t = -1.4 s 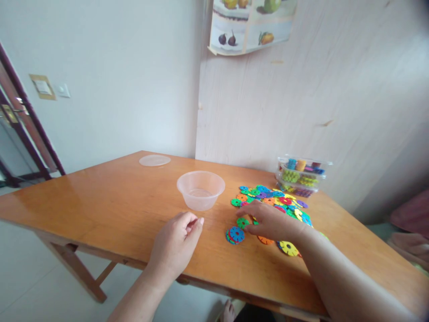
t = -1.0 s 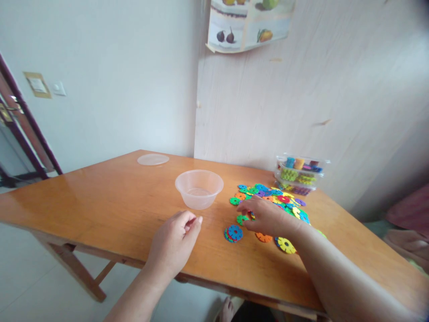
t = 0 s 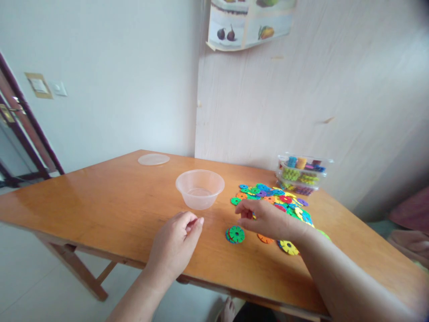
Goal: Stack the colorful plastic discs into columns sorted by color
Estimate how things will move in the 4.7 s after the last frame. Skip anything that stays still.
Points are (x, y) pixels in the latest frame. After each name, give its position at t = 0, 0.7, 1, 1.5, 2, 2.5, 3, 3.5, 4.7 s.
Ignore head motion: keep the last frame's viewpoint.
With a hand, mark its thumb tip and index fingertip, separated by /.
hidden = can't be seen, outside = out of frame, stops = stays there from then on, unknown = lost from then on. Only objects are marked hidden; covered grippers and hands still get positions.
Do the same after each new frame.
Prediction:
red plastic disc: (248, 215) (249, 203) (241, 226) (239, 231) (234, 231) (232, 231) (232, 230) (232, 230) hidden
left hand: (201, 221)/(195, 231) (201, 221)/(196, 231) (201, 221)/(196, 232) (201, 221)/(196, 231) (205, 224)/(199, 232) (207, 229)/(207, 231) (225, 241)/(226, 237) (223, 235)/(226, 232) (223, 236)/(226, 237)
right hand: (242, 221)/(238, 216) (248, 207)/(245, 199) (246, 234)/(237, 223) (244, 240)/(233, 223) (239, 245)/(233, 231) (238, 246)/(230, 226) (248, 241)/(249, 238) (263, 202)/(257, 200) (244, 213)/(239, 209)

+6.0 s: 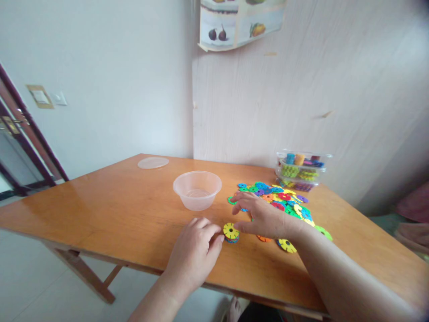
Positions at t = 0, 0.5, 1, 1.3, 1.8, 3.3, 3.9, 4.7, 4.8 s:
blue plastic disc: (245, 210) (245, 209) (246, 211) (241, 213) (232, 230) stops
blue plastic disc: hidden hidden hidden hidden hidden (242, 208) (233, 213) stops
left hand: (219, 236)/(223, 240) (220, 237)/(225, 238) (222, 239)/(226, 235) (222, 239)/(225, 236) (224, 239)/(228, 236) (222, 237)/(224, 237) (218, 230)/(220, 225) (210, 208)/(213, 208) (211, 206)/(216, 207)
right hand: (238, 226)/(235, 216) (242, 212)/(241, 207) (245, 215)/(247, 213) (241, 218)/(241, 213) (250, 213)/(246, 207) (243, 213)/(240, 209) (235, 213)/(231, 209) (231, 218)/(231, 212) (235, 215)/(233, 209)

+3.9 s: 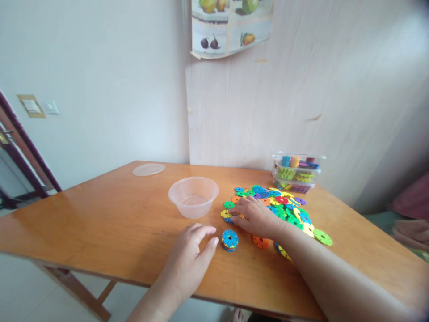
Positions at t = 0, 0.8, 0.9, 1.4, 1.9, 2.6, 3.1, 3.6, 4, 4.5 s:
blue plastic disc: (231, 219) (230, 219) (231, 217) (220, 217) (220, 217) (220, 216) (220, 216) (218, 217) hidden hidden
yellow plastic disc: hidden hidden hidden hidden (239, 221) (239, 221) (239, 223) (225, 212) (222, 215) (221, 215)
left hand: (215, 239)/(217, 233) (207, 215)/(210, 215) (209, 213)/(214, 214) (208, 215)/(216, 211) (210, 218)/(218, 214) (218, 221)/(223, 211) (220, 222)/(222, 213) (220, 223)/(222, 212) (219, 222)/(222, 211) (220, 222)/(223, 216)
right hand: (233, 219)/(229, 215) (229, 224)/(229, 218) (233, 221)/(231, 215) (227, 219)/(227, 209) (229, 220)/(230, 213) (241, 222)/(236, 218) (242, 228)/(239, 221) (230, 209)/(231, 215) (234, 211)/(228, 211) (248, 224)/(249, 218)

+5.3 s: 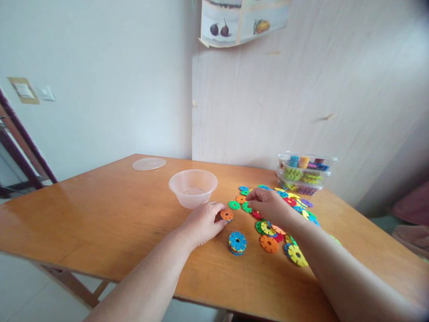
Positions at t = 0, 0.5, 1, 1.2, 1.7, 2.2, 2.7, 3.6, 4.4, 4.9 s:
orange plastic disc: hidden hidden (268, 225) (268, 223) (246, 212) (229, 214) (227, 214) (226, 213) hidden hidden
red plastic disc: (257, 215) (257, 215) (257, 215) (257, 215) (257, 215) (257, 215) (251, 210) (240, 204) (228, 210) (228, 210)
right hand: (250, 205)/(248, 204) (269, 222)/(271, 218) (267, 234)/(267, 222) (272, 231)/(267, 221) (250, 208)/(250, 210) (247, 207)/(243, 205) (243, 214)/(235, 215) (244, 203)/(246, 206) (255, 217)/(264, 215) (248, 208)/(252, 210)

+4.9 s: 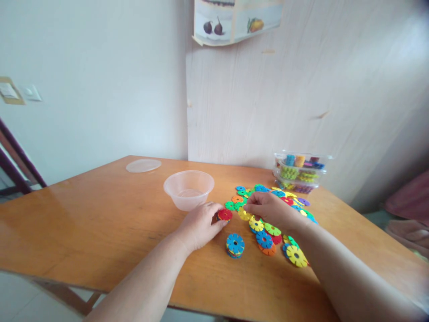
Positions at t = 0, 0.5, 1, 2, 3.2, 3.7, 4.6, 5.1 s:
yellow plastic disc: (245, 214) (226, 215) (225, 214) hidden hidden hidden hidden hidden
yellow plastic disc: hidden hidden (255, 223) (224, 213) (224, 213) (224, 213) hidden hidden
blue plastic disc: hidden hidden hidden hidden (253, 225) (240, 212) (223, 212) (223, 212)
blue plastic disc: (264, 239) (264, 239) (264, 239) (264, 239) (264, 239) (264, 239) (260, 243) (239, 216)
right hand: (246, 209)/(250, 211) (234, 214)/(230, 211) (256, 215)/(256, 214) (232, 215)/(230, 211) (253, 226)/(256, 221) (244, 208)/(245, 208) (261, 247)/(256, 233) (239, 211)/(244, 213)

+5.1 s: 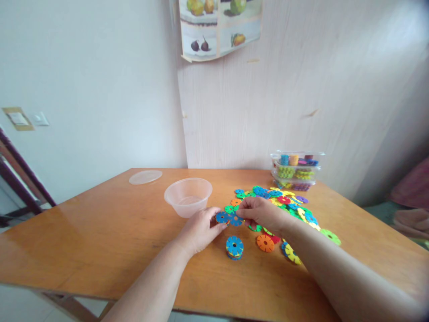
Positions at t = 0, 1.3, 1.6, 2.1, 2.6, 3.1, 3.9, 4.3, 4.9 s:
blue plastic disc: (235, 219) (222, 216) (219, 217) hidden hidden hidden hidden hidden hidden
large orange plastic disc: (265, 242) (253, 226) (228, 213) (223, 217) (223, 217) (224, 215) (224, 215) (224, 215) hidden
green plastic disc: hidden hidden hidden hidden hidden hidden hidden (260, 212) (224, 214)
left hand: (228, 226)/(228, 217) (228, 225)/(227, 216) (228, 226)/(228, 214) (228, 226)/(228, 213) (216, 224)/(225, 215) (217, 220)/(224, 212) (226, 226)/(226, 214) stops
right hand: (237, 214)/(242, 215) (251, 223)/(250, 222) (232, 213)/(231, 210) (232, 217)/(225, 212) (244, 218)/(239, 221) (242, 219)/(235, 219) (265, 220)/(258, 214) (260, 208)/(262, 214) (231, 217)/(229, 215)

